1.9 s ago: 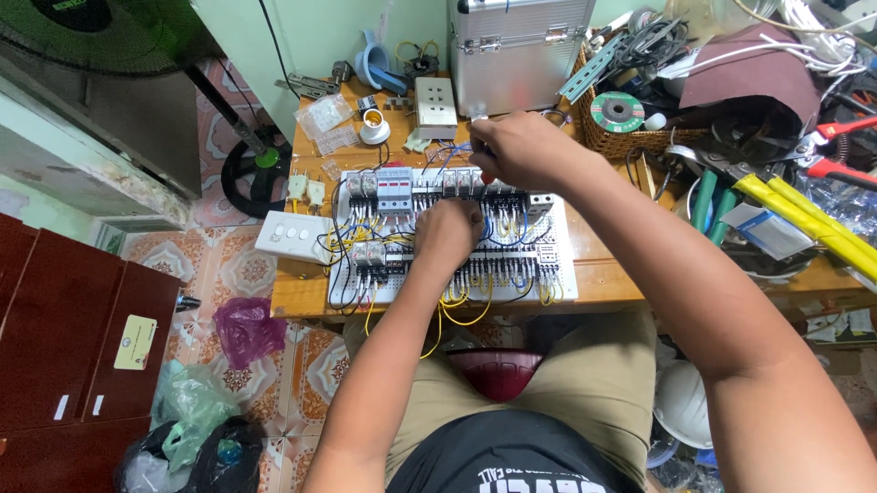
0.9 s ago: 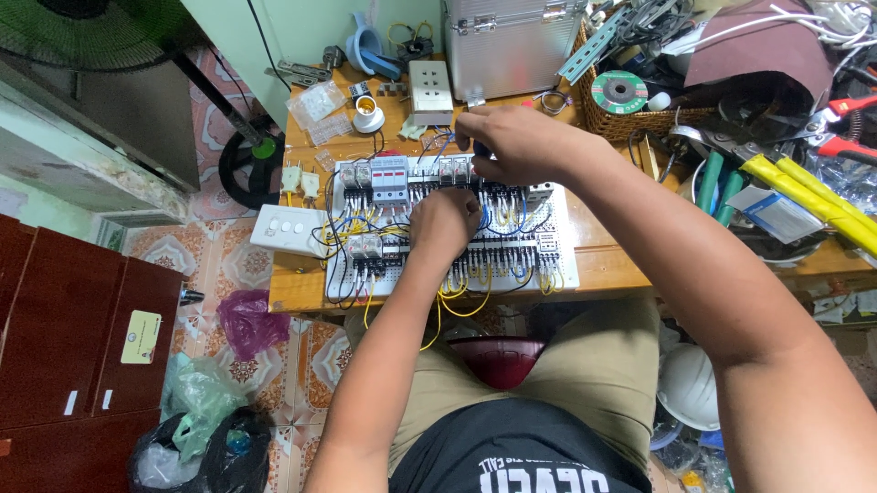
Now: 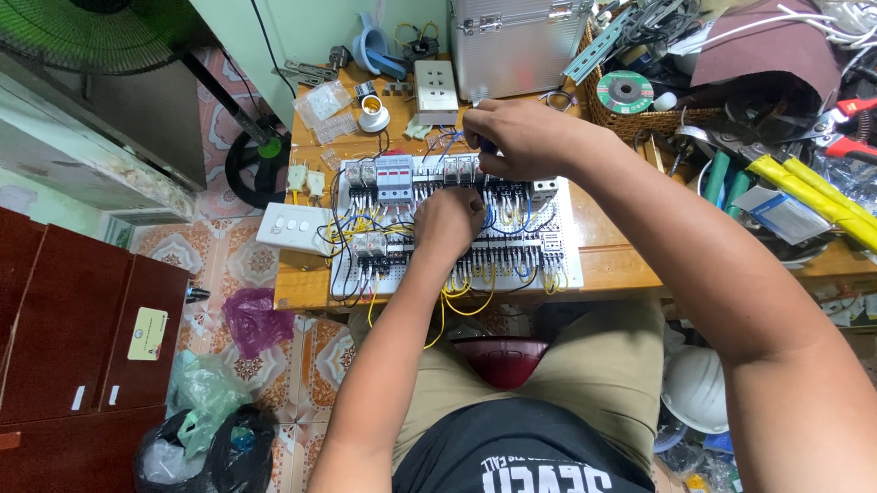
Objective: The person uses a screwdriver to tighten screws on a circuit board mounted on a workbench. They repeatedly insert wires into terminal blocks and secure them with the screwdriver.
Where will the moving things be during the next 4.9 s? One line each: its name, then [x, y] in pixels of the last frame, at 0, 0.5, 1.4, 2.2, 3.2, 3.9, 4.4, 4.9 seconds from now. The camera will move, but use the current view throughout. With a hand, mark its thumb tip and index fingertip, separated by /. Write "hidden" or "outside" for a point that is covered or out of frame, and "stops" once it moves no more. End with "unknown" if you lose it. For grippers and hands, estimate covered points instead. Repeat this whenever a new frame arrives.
orange and blue screwdriver: [486, 147] [484, 155] [494, 160] [488, 167] [493, 165] [484, 165] [474, 154] [479, 148]
left hand: [475, 215]/[478, 218] [477, 215]/[479, 217] [476, 216]/[479, 213] [480, 210]/[478, 225] [488, 213]/[480, 216] [487, 217]/[481, 214] [479, 212]/[479, 216] [494, 211]/[473, 226]
right hand: [478, 159]/[475, 137] [477, 153]/[489, 144] [474, 154]/[503, 139] [478, 171]/[509, 149] [480, 163]/[508, 152] [486, 157]/[511, 156] [466, 168]/[489, 152] [477, 156]/[477, 145]

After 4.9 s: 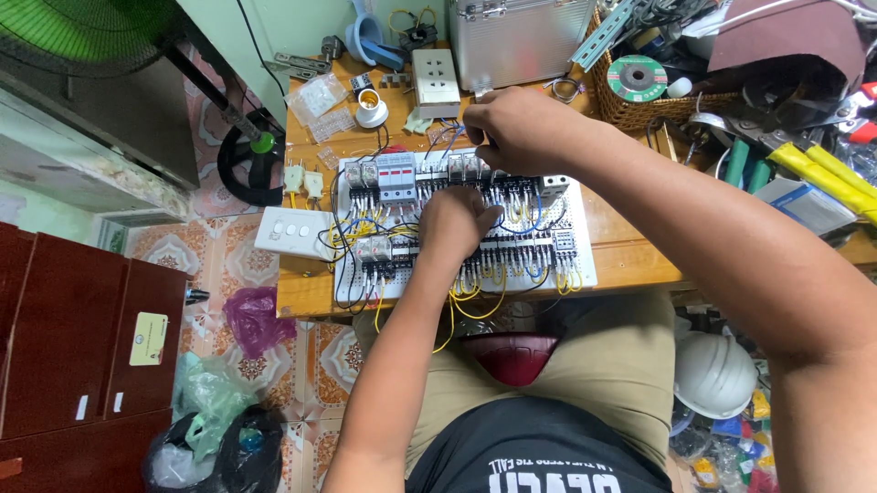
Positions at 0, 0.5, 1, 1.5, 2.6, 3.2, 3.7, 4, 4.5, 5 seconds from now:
orange and blue screwdriver: [485, 145] [489, 138] [619, 200] [648, 265] [642, 267] [628, 263] [626, 262] [625, 244] [601, 174] [558, 145]
left hand: [500, 209]/[479, 225] [496, 210]/[475, 225] [493, 199]/[488, 199] [578, 185]/[577, 169] [552, 161]/[547, 147] [499, 218]/[497, 220] [494, 210]/[492, 206] [496, 217]/[497, 212] [502, 226]/[497, 227] [481, 211]/[472, 204]
right hand: [483, 153]/[483, 142] [488, 146]/[484, 140] [641, 208]/[637, 195] [675, 256]/[663, 254] [669, 258]/[660, 257] [659, 253]/[650, 252] [657, 252]/[649, 250] [655, 236]/[650, 235] [588, 170]/[610, 150] [544, 149]/[553, 118]

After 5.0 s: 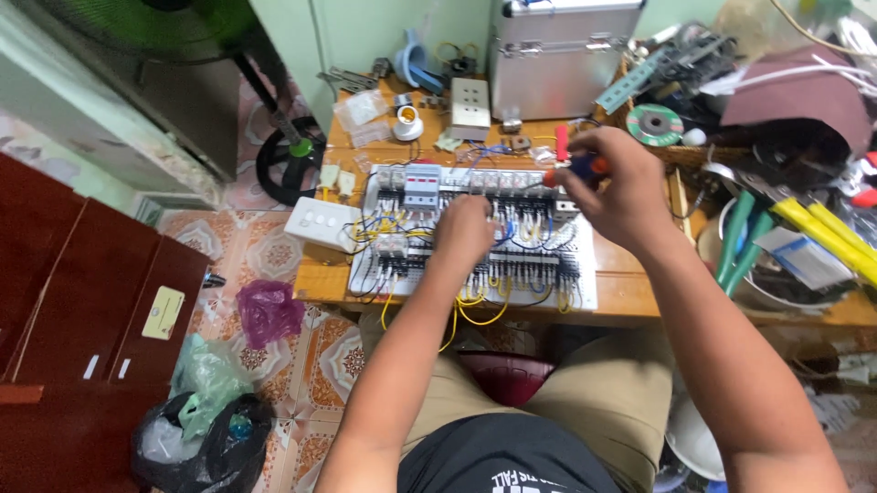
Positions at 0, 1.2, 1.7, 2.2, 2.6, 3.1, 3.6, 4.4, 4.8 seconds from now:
orange and blue screwdriver: [573, 170] [529, 169] [511, 168] [493, 168] [483, 164] [488, 164] [487, 172] [489, 159] [487, 158]
left hand: [496, 228]/[489, 221] [476, 209]/[474, 213] [484, 236]/[480, 232] [480, 229]/[469, 228] [476, 220]/[469, 217] [478, 220]/[472, 215] [480, 222]/[474, 216] [483, 221]/[473, 215] [494, 230]/[481, 231]
right hand: [560, 172]/[571, 146] [510, 179]/[515, 159] [496, 177]/[500, 159] [483, 177]/[491, 152] [470, 172]/[489, 159] [477, 164]/[492, 153] [482, 175]/[489, 162] [476, 171]/[478, 156] [478, 168]/[473, 150]

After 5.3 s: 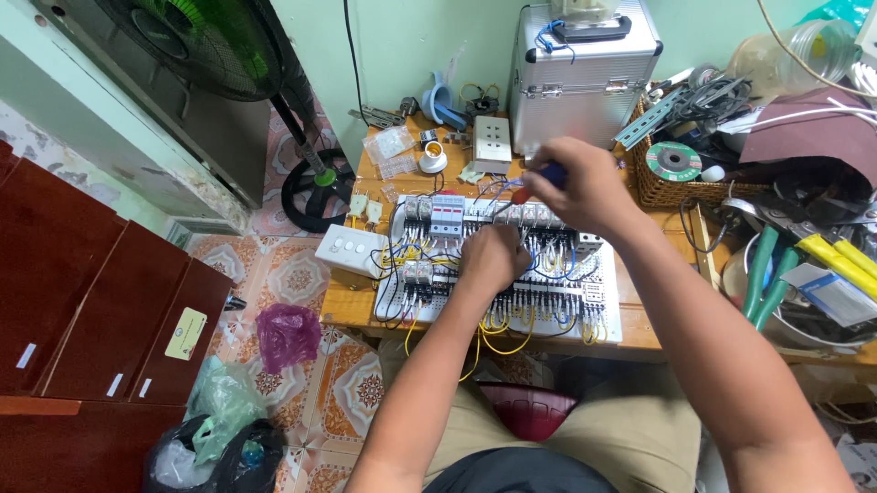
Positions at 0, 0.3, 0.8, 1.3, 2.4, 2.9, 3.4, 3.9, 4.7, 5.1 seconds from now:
orange and blue screwdriver: [537, 183] [630, 228] [649, 285] [662, 284] [700, 276] [679, 272] [544, 222] [533, 215] [501, 196] [507, 203]
left hand: [516, 254]/[512, 267] [518, 247]/[515, 254] [525, 242]/[515, 246] [538, 246]/[529, 248] [599, 222]/[603, 208] [506, 255]/[501, 258] [503, 256]/[492, 258] [493, 258]/[494, 260] [506, 256]/[493, 257] [508, 255]/[493, 256]
right hand: [529, 180]/[535, 173] [639, 243]/[648, 231] [654, 295]/[666, 288] [670, 293]/[682, 289] [693, 285]/[719, 279] [673, 279]/[696, 272] [540, 226]/[545, 201] [527, 220]/[531, 198] [494, 194]/[507, 192] [504, 205]/[495, 187]

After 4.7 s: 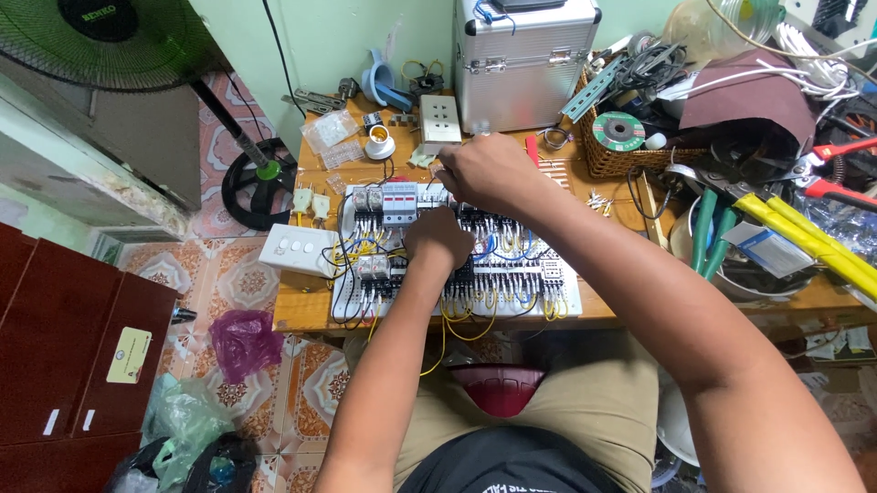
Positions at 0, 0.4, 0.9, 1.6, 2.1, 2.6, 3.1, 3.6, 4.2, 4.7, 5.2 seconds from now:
orange and blue screwdriver: [451, 175] [457, 182] [457, 180] [456, 177] [517, 190] [556, 287] [582, 320] [583, 349] [581, 368] [566, 324] [553, 308]
left hand: [463, 236]/[450, 238] [464, 235]/[449, 238] [464, 234]/[450, 230] [455, 231]/[450, 239] [468, 207]/[468, 191] [544, 241]/[557, 242] [569, 271]/[581, 282] [577, 307]/[576, 320] [558, 321]/[564, 348] [545, 323]/[547, 304] [499, 282]/[505, 300]
right hand: [443, 173]/[457, 170] [454, 184]/[443, 166] [448, 191]/[436, 179] [450, 178]/[451, 175] [532, 188]/[525, 182] [564, 304]/[539, 268] [594, 329]/[562, 313] [599, 348]/[565, 348] [600, 365]/[558, 360] [561, 336]/[554, 313] [560, 313]/[558, 294]

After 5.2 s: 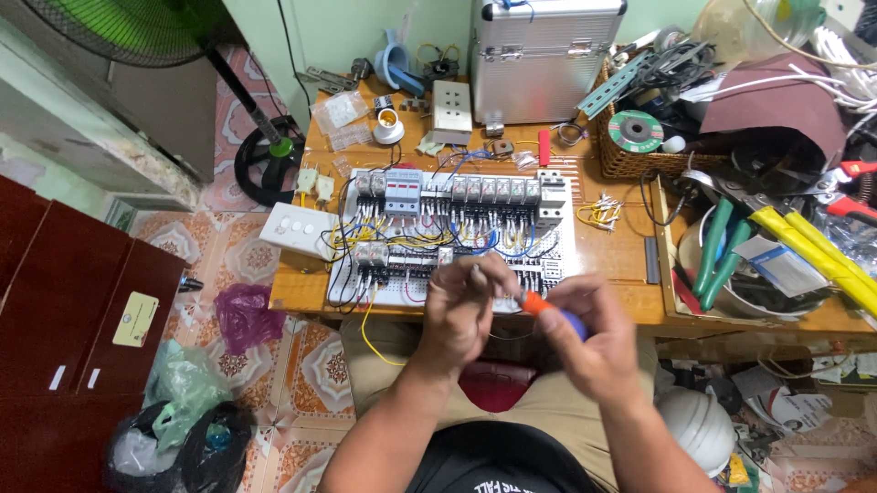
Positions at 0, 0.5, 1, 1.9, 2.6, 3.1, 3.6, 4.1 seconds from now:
orange and blue screwdriver: [540, 307] [477, 174] [471, 166] [457, 173] [453, 173] [454, 175] [458, 176] [466, 177]
left hand: [485, 277]/[490, 296] [450, 219]/[444, 216] [464, 223]/[458, 232] [467, 220]/[449, 218] [461, 218]/[450, 226] [464, 223]/[452, 223] [461, 222]/[452, 219] [465, 229]/[461, 229]
right hand: [547, 313]/[547, 294] [471, 177]/[475, 153] [463, 170]/[463, 148] [449, 169]/[454, 155] [448, 176]/[454, 160] [452, 176]/[452, 159] [453, 187]/[449, 165] [460, 188]/[450, 168]

